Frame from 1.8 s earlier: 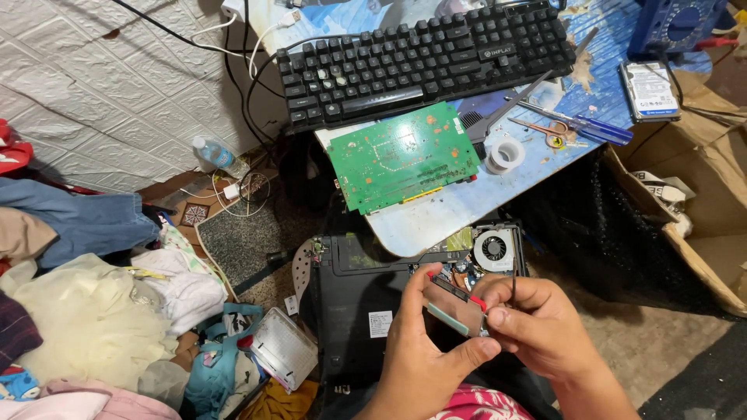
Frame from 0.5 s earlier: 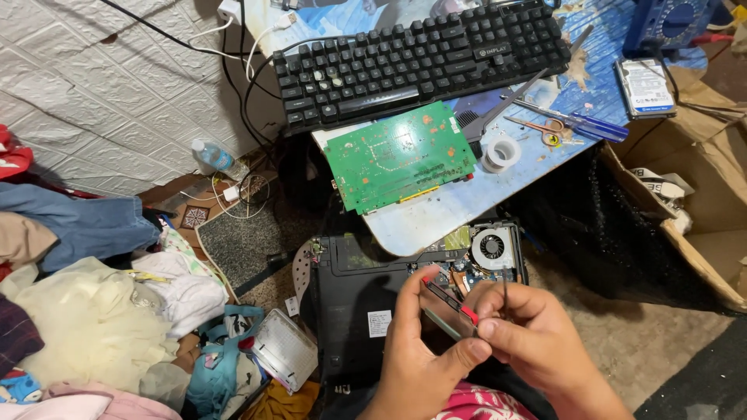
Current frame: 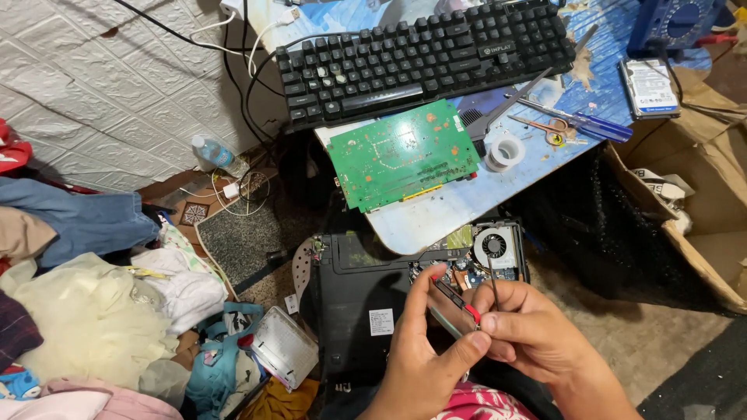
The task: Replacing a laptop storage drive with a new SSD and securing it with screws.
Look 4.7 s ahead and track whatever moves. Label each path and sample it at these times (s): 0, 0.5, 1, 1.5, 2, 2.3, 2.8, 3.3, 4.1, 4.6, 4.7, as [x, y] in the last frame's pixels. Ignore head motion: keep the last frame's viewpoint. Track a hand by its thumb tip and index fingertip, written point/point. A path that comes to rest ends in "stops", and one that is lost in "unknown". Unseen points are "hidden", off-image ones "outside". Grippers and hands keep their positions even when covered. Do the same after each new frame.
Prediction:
red Ramsta SSD with metal bracket: [453, 309] [462, 318] [447, 325] [430, 308] [429, 307] [429, 307] [429, 307] [420, 299] stops
red-handled screwdriver: [494, 292] [501, 291] [506, 302] [512, 315] [504, 319] [503, 319] [505, 319] [502, 327] [529, 338] [535, 331] [538, 332]
left hand: [479, 333]/[442, 267] [484, 330]/[464, 271] [457, 319]/[459, 276] [449, 321]/[427, 263] [451, 322]/[428, 262] [451, 321]/[428, 263] [453, 321]/[428, 264] [450, 312]/[412, 258] [451, 309]/[401, 255] [451, 308]/[402, 258] [455, 311]/[406, 259]
right hand: [483, 323]/[482, 319] [490, 320]/[489, 319] [534, 329]/[500, 293] [556, 338]/[523, 316] [547, 340]/[514, 318] [547, 338]/[513, 317] [549, 338]/[517, 317] [547, 358]/[512, 328] [539, 343]/[557, 335] [543, 338]/[561, 326] [558, 336]/[585, 314]

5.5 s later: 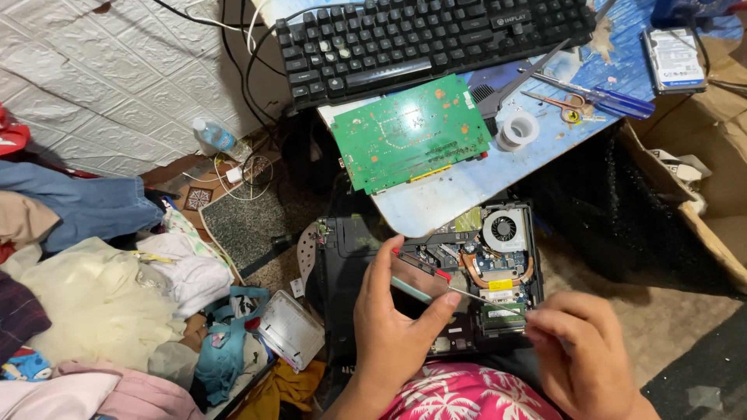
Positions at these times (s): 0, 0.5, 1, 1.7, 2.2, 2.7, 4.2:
red Ramsta SSD with metal bracket: [419, 280] [432, 287] [440, 289] [448, 289] [458, 290] [457, 291] [431, 310]
red-handled screwdriver: [523, 314] [491, 319] [505, 330] [500, 323] [498, 319] [497, 318] [446, 335]
left hand: [451, 294]/[401, 240] [461, 307]/[419, 242] [467, 310]/[427, 244] [471, 310]/[435, 246] [480, 312]/[444, 245] [479, 312]/[445, 247] [409, 271]/[408, 289]
right hand: [537, 333]/[536, 311] [502, 354]/[494, 317] [504, 338]/[506, 328] [506, 330]/[500, 323] [506, 328]/[501, 324] [504, 327]/[499, 321] [450, 346]/[430, 353]

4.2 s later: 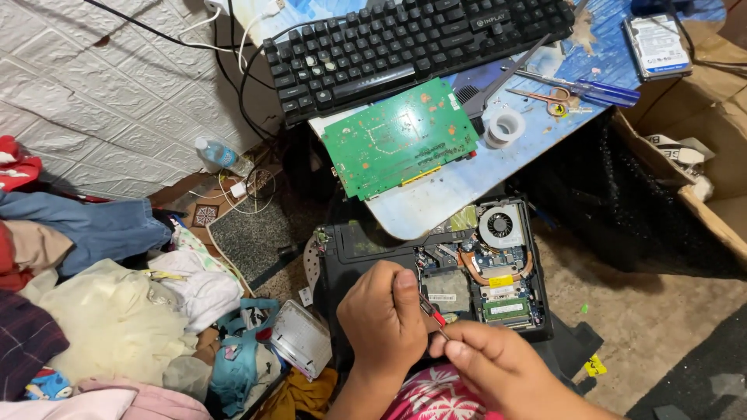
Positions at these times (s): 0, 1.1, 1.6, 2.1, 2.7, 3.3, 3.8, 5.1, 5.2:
red Ramsta SSD with metal bracket: [427, 312] [440, 317] [441, 321] [412, 315] [419, 299] [410, 300] [412, 292] [406, 286] [408, 285]
left hand: [402, 274]/[405, 292] [417, 269]/[417, 287] [420, 273]/[418, 293] [393, 255]/[419, 276] [412, 297]/[422, 265] [410, 287]/[411, 266] [412, 283]/[405, 251] [427, 291]/[404, 250] [428, 292]/[404, 251]
right hand: [450, 346]/[432, 354] [448, 340]/[445, 345] [448, 339]/[438, 359] [451, 333]/[450, 311] [445, 319]/[450, 296] [449, 185]/[449, 174] [447, 186]/[458, 188] [456, 304]/[453, 304] [456, 305]/[456, 307]

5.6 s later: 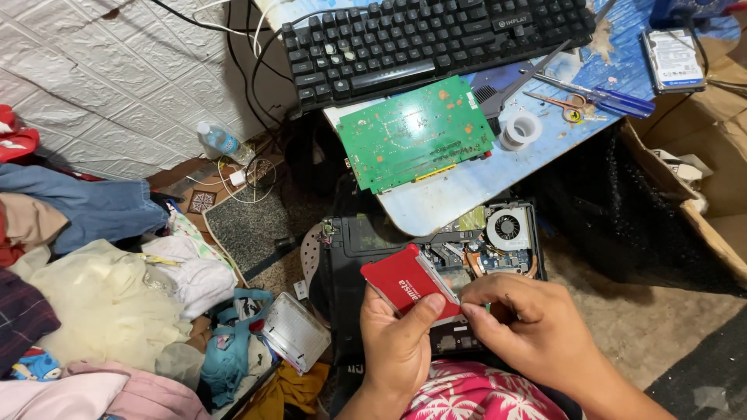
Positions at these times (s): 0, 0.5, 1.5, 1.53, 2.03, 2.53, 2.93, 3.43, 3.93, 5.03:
red Ramsta SSD with metal bracket: [410, 287] [409, 287] [427, 283] [427, 283] [434, 287] [428, 281] [427, 282] [426, 282] [432, 287] [431, 288]
red-handled screwdriver: hidden hidden hidden hidden hidden hidden [569, 320] [614, 306] [579, 306] [560, 300]
left hand: [438, 295]/[411, 258] [439, 296]/[412, 265] [445, 295]/[447, 269] [446, 295]/[449, 269] [449, 298]/[452, 273] [441, 295]/[432, 260] [441, 296]/[439, 268] [440, 295]/[436, 266] [446, 298]/[445, 272] [450, 297]/[456, 276]
right hand: [466, 308]/[468, 310] [469, 315]/[465, 304] [477, 318]/[470, 300] [477, 319]/[470, 300] [510, 327]/[499, 328] unknown

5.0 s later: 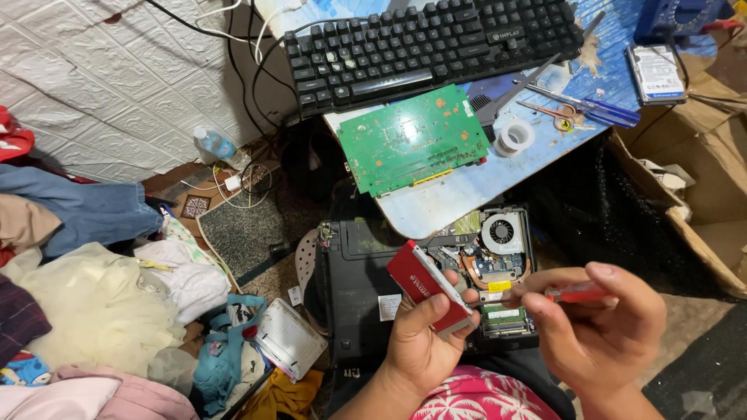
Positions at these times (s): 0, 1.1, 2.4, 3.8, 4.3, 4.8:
red-handled screwdriver: [556, 295] [550, 282] [549, 289] [542, 281] [533, 280] [544, 286]
left hand: [447, 297]/[452, 277] [449, 295]/[448, 270] [458, 296]/[447, 267] [456, 298]/[443, 271] [451, 294]/[435, 264] [451, 296]/[437, 266]
right hand: [535, 298]/[594, 272] [551, 290]/[588, 250] [560, 303]/[592, 255] [573, 295]/[585, 248] [568, 287]/[566, 235] [567, 295]/[581, 244]

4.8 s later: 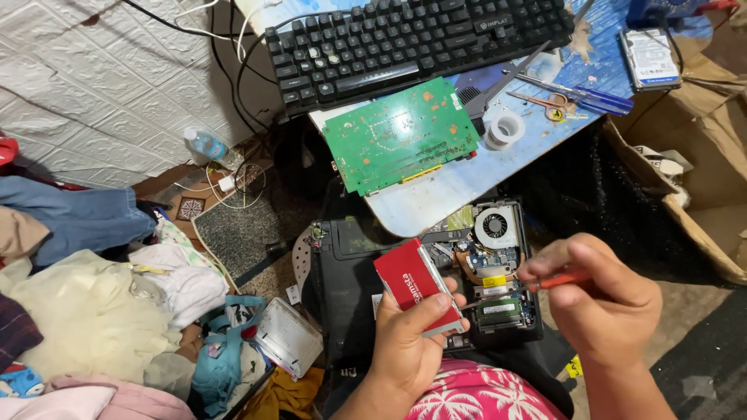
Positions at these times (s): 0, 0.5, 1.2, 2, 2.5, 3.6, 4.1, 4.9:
red Ramsta SSD with metal bracket: [418, 287] [416, 285] [404, 279] [416, 286] [417, 281] [416, 272] [411, 281] [391, 278]
red-handled screwdriver: [537, 285] [530, 282] [490, 312] [487, 323] [487, 316] [514, 306] [593, 67] [585, 81]
left hand: [445, 295]/[431, 265] [443, 294]/[431, 265] [439, 296]/[421, 254] [454, 304]/[435, 259] [457, 300]/[435, 249] [451, 288]/[441, 256] [415, 282]/[420, 254] [391, 281]/[394, 254]
right hand: [561, 293]/[574, 241] [565, 295]/[580, 246] [521, 333]/[492, 308] [511, 333]/[492, 322] [513, 331]/[491, 315] [523, 307]/[505, 299] [608, 73]/[596, 65] [585, 203]/[573, 204]

